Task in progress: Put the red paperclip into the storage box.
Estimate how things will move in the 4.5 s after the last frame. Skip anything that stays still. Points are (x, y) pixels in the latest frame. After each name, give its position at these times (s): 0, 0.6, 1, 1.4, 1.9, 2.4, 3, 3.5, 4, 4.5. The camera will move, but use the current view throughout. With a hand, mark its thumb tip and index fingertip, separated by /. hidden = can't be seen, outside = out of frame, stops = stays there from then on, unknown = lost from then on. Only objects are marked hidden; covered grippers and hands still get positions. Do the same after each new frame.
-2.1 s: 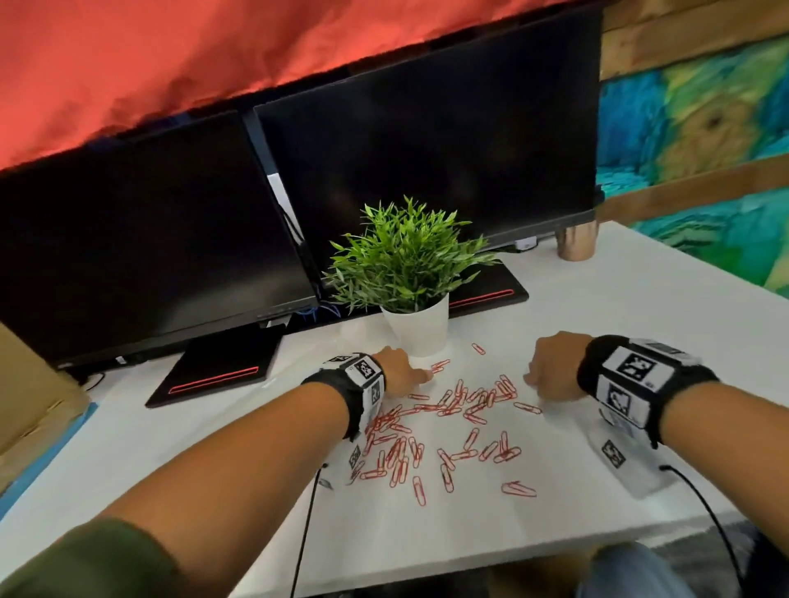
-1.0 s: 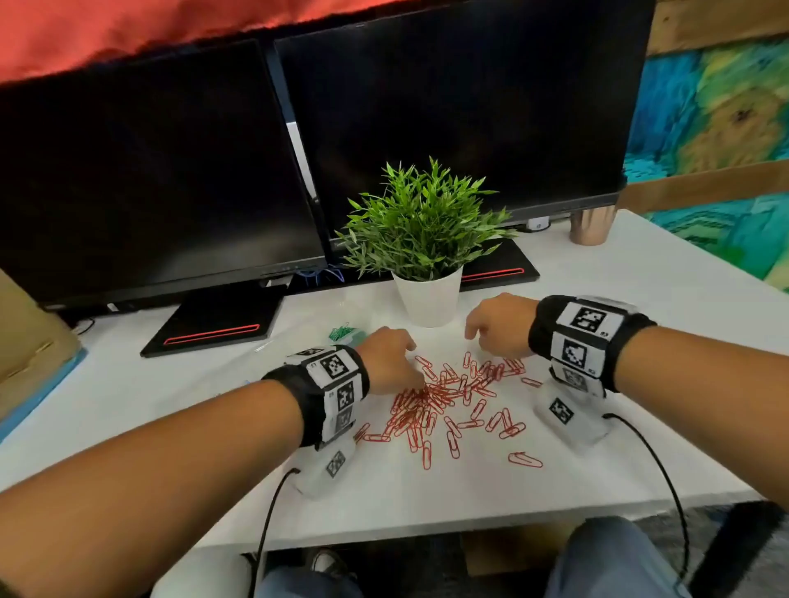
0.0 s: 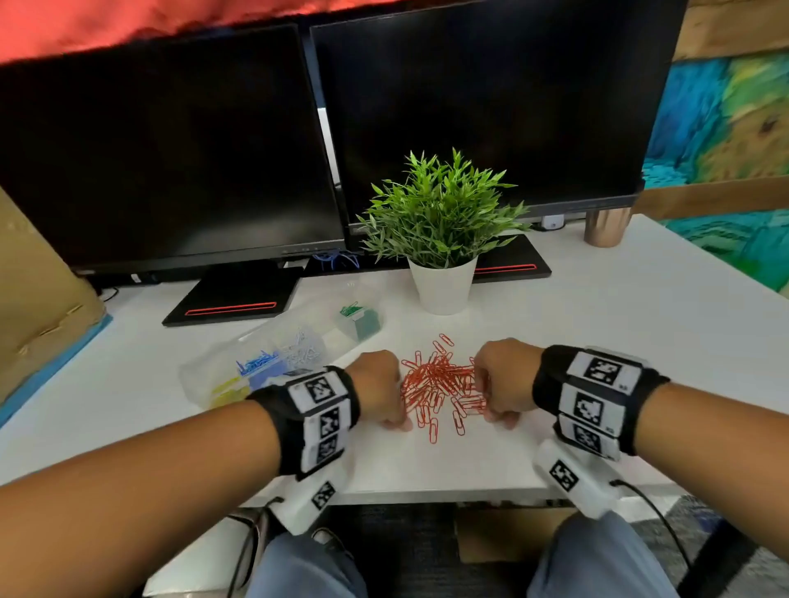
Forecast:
bunch of red paperclips: (435, 385) (437, 379) (428, 366) (393, 378) (378, 379) (381, 378) (374, 372) (372, 379) (378, 378) (346, 376)
left hand: (406, 426)/(399, 389) (367, 345)/(377, 359) (382, 356)/(402, 367) (380, 359)/(400, 356) (363, 362)/(387, 357) (366, 356)/(391, 356) (369, 357)/(384, 349) (366, 363)/(382, 355) (370, 361)/(390, 357) (338, 357)/(359, 348)
right hand: (491, 413)/(487, 404) (416, 392)/(422, 361) (430, 346)/(435, 348) (400, 336)/(387, 340) (432, 405)/(424, 371) (427, 343)/(422, 344) (437, 334)/(442, 339) (446, 403)/(443, 387) (434, 371)/(448, 360) (364, 328)/(355, 341)

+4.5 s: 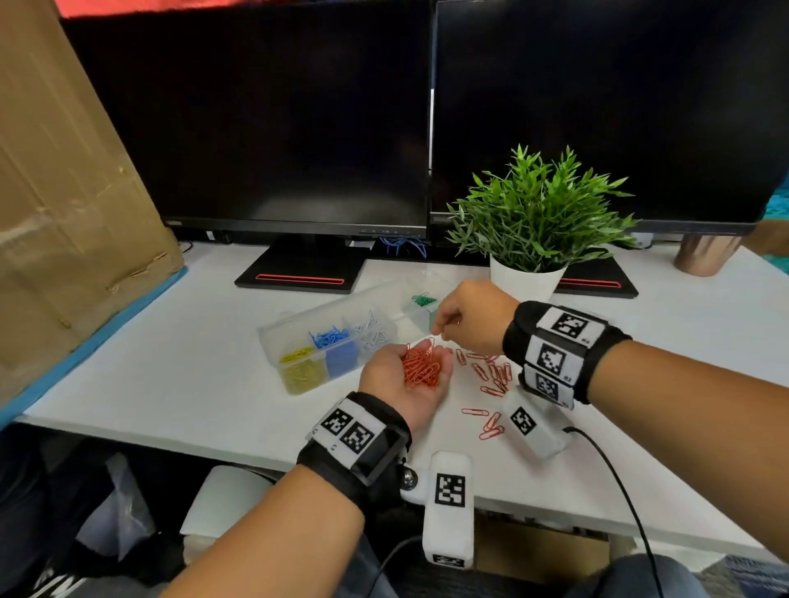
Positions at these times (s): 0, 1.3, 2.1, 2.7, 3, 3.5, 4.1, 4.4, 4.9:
bunch of red paperclips: (422, 366) (420, 380) (434, 379) (443, 355) (409, 299) (385, 275) (408, 322) stops
left hand: (416, 345)/(439, 340) (414, 360)/(435, 355) (425, 360)/(448, 358) (441, 334)/(452, 327) (403, 285)/(422, 278) (368, 257)/(381, 258) (388, 262)/(402, 271) (401, 259)/(405, 270) (434, 345)/(429, 344)
right hand: (447, 321)/(434, 332) (520, 351)/(527, 353) (503, 378)/(505, 370) (455, 320)/(452, 321) (501, 307)/(495, 319) (558, 361)/(560, 375) (551, 364)/(555, 375) (556, 365)/(555, 379) (569, 375)/(559, 379)

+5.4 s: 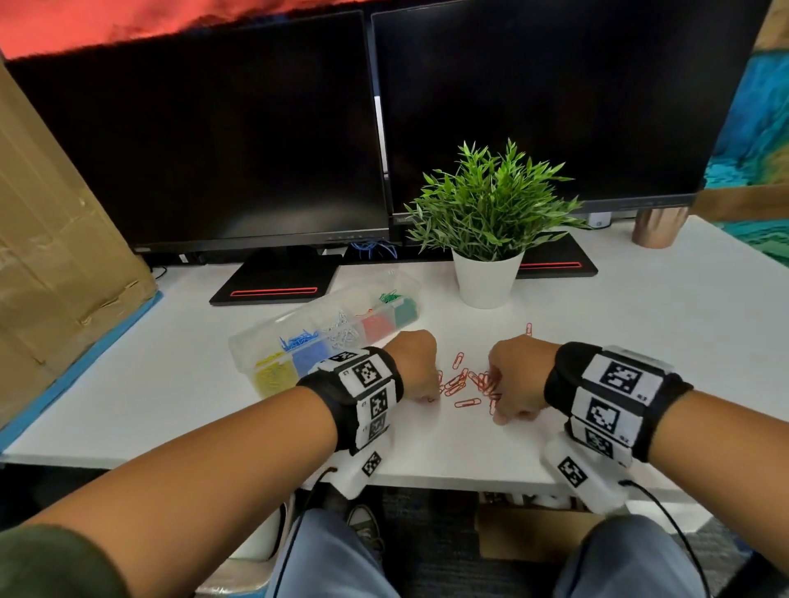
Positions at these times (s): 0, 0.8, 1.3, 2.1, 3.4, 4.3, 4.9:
small bunch of red paperclips: (469, 383) (478, 382) (468, 382) (436, 376) (420, 382) (421, 381) (430, 379)
left hand: (428, 393)/(425, 390) (475, 400)/(456, 373) (425, 345)/(427, 356) (427, 359)/(448, 349) (416, 361)/(440, 360) (416, 359)/(441, 359) (424, 358)/(446, 355)
right hand: (504, 415)/(506, 395) (489, 350)/(486, 351) (447, 393)/(444, 366) (434, 339)/(417, 344) (469, 360)/(463, 356) (480, 366)/(479, 367) (492, 372)/(480, 375)

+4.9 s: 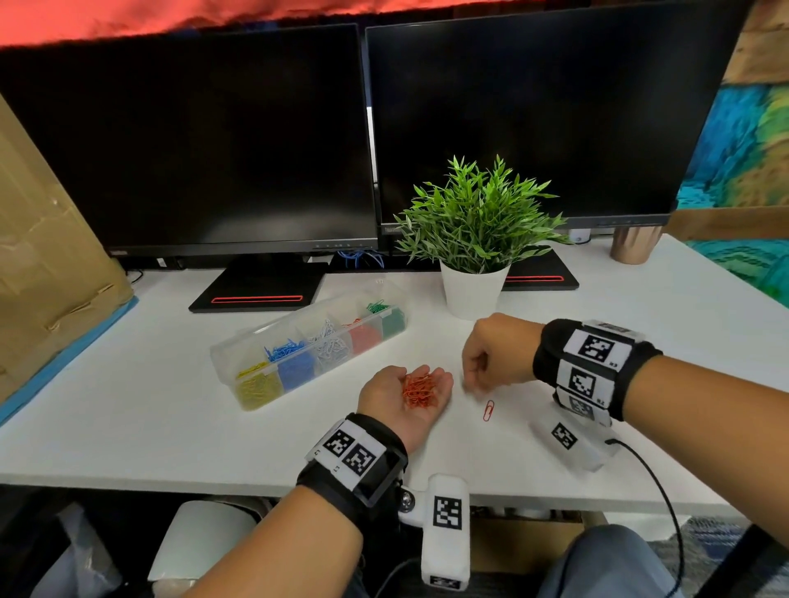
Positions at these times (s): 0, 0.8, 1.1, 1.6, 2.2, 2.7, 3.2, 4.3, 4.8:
small bunch of red paperclips: (419, 391) (417, 378) (373, 327) (345, 296) hidden hidden hidden hidden hidden
clear plastic storage box with lid: (312, 346) (312, 346) (312, 346) (312, 346) (312, 346) (328, 344) (387, 362) (382, 381) (417, 360)
left hand: (413, 369)/(434, 367) (407, 356)/(430, 350) (364, 310)/(376, 302) (324, 262)/(342, 262) (349, 263)/(360, 273) (395, 332)/(410, 328) (396, 304)/(411, 300) (331, 380)/(328, 324) (377, 359)/(374, 322)
right hand: (479, 384)/(468, 387) (420, 361)/(426, 365) (446, 330)/(443, 342) (471, 372)/(477, 375) (470, 371)/(477, 375) (476, 339)/(480, 351) (467, 319)/(475, 326) (472, 377)/(447, 343) (503, 346)/(480, 328)

